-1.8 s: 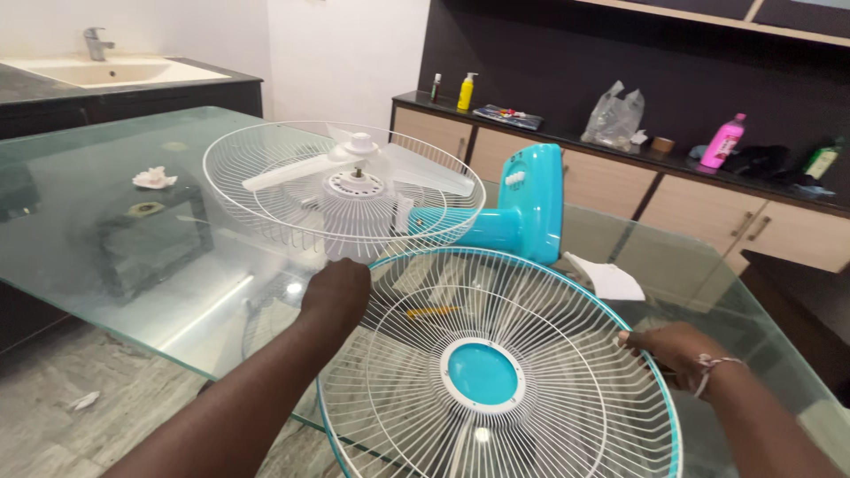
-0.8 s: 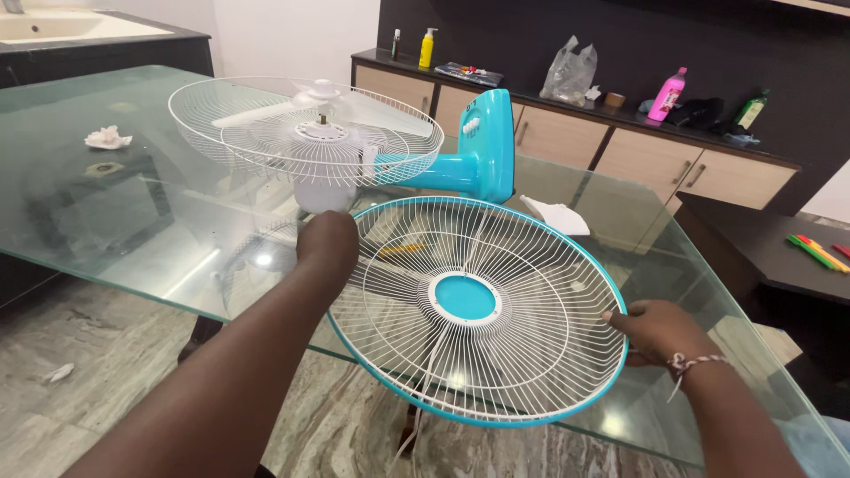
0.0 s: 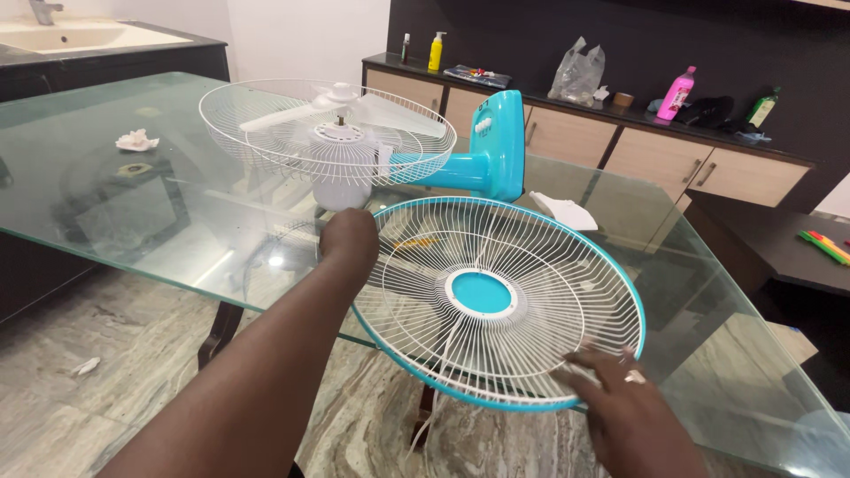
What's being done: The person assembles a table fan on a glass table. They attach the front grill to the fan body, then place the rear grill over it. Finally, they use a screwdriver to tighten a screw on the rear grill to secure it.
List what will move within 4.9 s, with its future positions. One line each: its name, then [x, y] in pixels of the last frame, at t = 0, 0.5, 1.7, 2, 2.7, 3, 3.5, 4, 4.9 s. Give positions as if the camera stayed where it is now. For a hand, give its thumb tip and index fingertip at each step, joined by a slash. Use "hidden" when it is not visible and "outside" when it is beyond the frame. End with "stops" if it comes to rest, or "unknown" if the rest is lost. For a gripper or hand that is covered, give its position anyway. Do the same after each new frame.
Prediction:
white wire fan grill with turquoise rim: [482, 293] [486, 289] [532, 284] [539, 280] [539, 276] [541, 279] [542, 280] [540, 277] [556, 280]
yellow-handled screwdriver: [414, 242] [414, 242] [414, 242] [414, 242] [414, 242] [414, 242] [414, 242] [415, 245] [406, 267]
left hand: [362, 237]/[363, 237] [363, 238]/[364, 239] [424, 255]/[423, 265] [437, 262]/[442, 268] [411, 253]/[425, 258] [412, 254]/[421, 255] [414, 250]/[425, 257] [405, 259]/[397, 233] [396, 292]/[388, 272]
right hand: [586, 408]/[558, 372] [513, 412]/[500, 377] [618, 393]/[611, 372] [623, 383]/[619, 360] [436, 283]/[417, 232] [438, 277]/[426, 247] [436, 276]/[422, 252] [437, 276]/[426, 252] [445, 254]/[441, 235]

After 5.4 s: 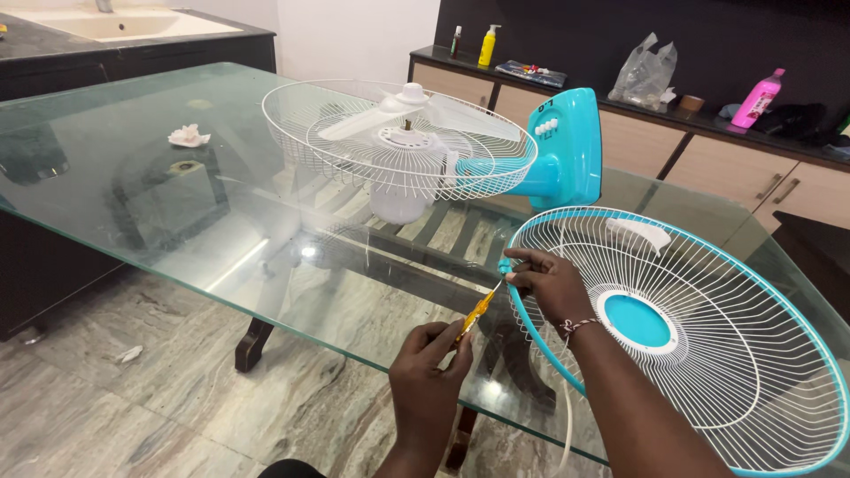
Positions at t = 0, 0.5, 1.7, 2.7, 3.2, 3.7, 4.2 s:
yellow-handled screwdriver: [478, 309] [478, 310] [478, 306] [477, 306] [485, 228] [515, 247] [514, 249]
left hand: [468, 341]/[462, 320] [470, 338]/[463, 317] [468, 335]/[467, 316] [467, 313]/[466, 325] [502, 273]/[506, 246] [523, 289]/[530, 253] [523, 288]/[524, 256]
right hand: [513, 278]/[506, 254] [512, 279]/[505, 256] [511, 277]/[504, 257] [512, 274]/[507, 256] [517, 283]/[508, 263] [527, 280]/[529, 266] [527, 282]/[536, 267]

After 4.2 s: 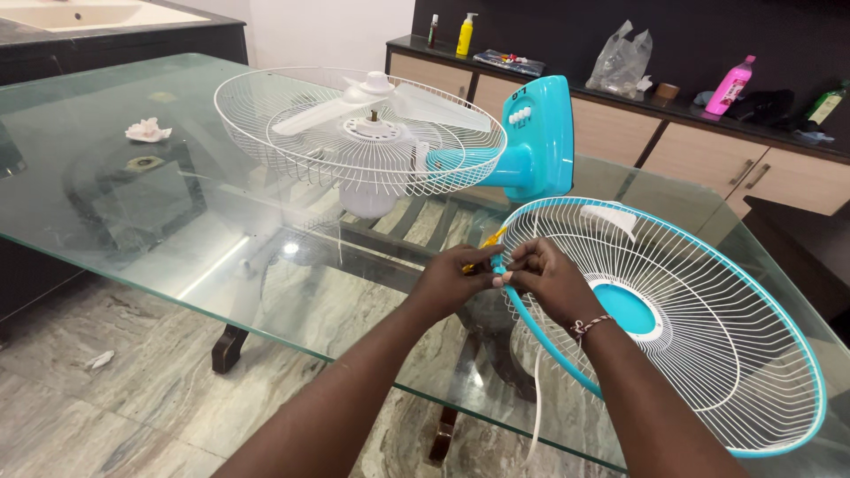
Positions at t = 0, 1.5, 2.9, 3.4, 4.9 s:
yellow-handled screwdriver: [491, 242] [476, 253] [541, 304] [528, 318] [541, 314]
right hand: [507, 275]/[515, 260] [481, 230]/[492, 242] [536, 310]/[548, 290] [521, 332]/[528, 309] [533, 316]/[552, 314]

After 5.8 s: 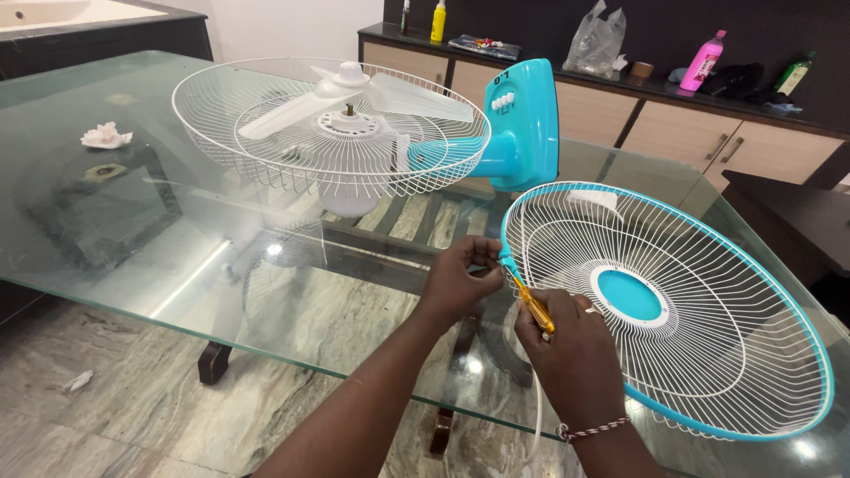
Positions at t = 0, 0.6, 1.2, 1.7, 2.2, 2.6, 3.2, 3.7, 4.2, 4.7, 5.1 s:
yellow-handled screwdriver: [530, 301] [531, 300] [527, 303] [533, 303] [527, 304] [535, 314] stops
right hand: [520, 311]/[534, 300] [521, 311]/[534, 300] [523, 325]/[541, 298] [528, 317]/[545, 315] [523, 318]/[539, 311] [525, 322]/[543, 311] [526, 331]/[537, 310] [524, 329]/[536, 309] [520, 335]/[532, 316] [523, 327]/[534, 315] [526, 322]/[536, 314]

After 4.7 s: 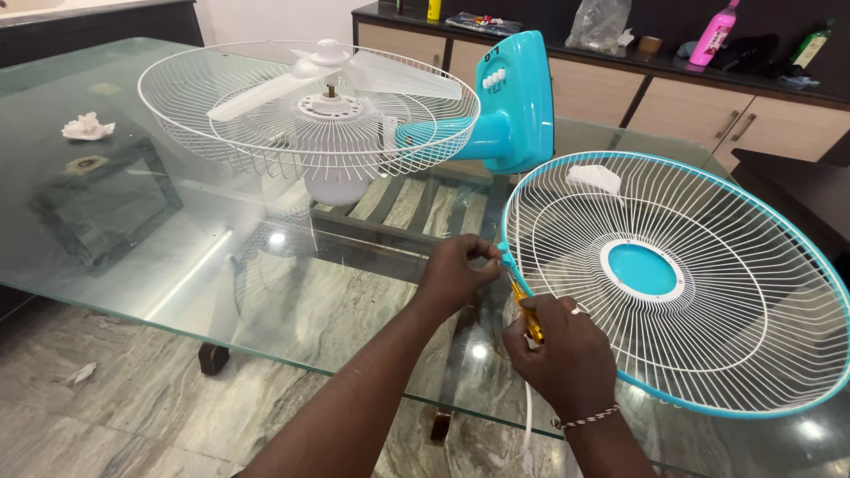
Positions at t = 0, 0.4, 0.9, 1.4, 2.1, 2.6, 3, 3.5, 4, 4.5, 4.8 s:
right hand: [519, 317]/[530, 306] [521, 312]/[532, 304] [520, 313]/[533, 301] [518, 312]/[529, 298] [524, 303]/[533, 288] [525, 305]/[535, 293] [526, 307]/[537, 296] [524, 309]/[534, 295] [523, 308]/[538, 293] [522, 299]/[546, 311] [533, 295]/[542, 291]

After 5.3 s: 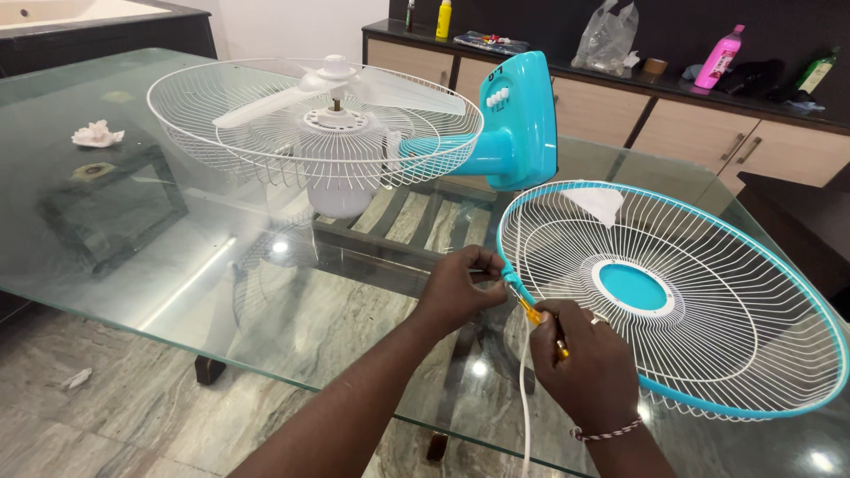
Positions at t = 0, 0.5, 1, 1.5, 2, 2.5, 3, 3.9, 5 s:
white wire fan grill with turquoise rim: [636, 287] [645, 286] [654, 285] [642, 269] [637, 267] [605, 255] [604, 254] [599, 250] [580, 239]
yellow-handled screwdriver: [535, 316] [526, 314] [533, 304] [570, 320] [578, 329] [590, 344] [591, 344] [564, 339] [564, 339]
left hand: [507, 291]/[499, 268] [508, 289]/[500, 268] [522, 281]/[515, 262] [527, 295]/[527, 283] [533, 303]/[549, 286] [527, 319]/[547, 304] [531, 326]/[552, 315] [545, 323]/[547, 307] [535, 315]/[556, 298]
right hand: [545, 318]/[543, 307] [533, 320]/[534, 306] [536, 309]/[540, 294] [590, 316]/[581, 297] [598, 322]/[583, 303] [560, 332]/[571, 316] [558, 337]/[568, 322] [563, 327]/[570, 308] [575, 329]/[598, 309]

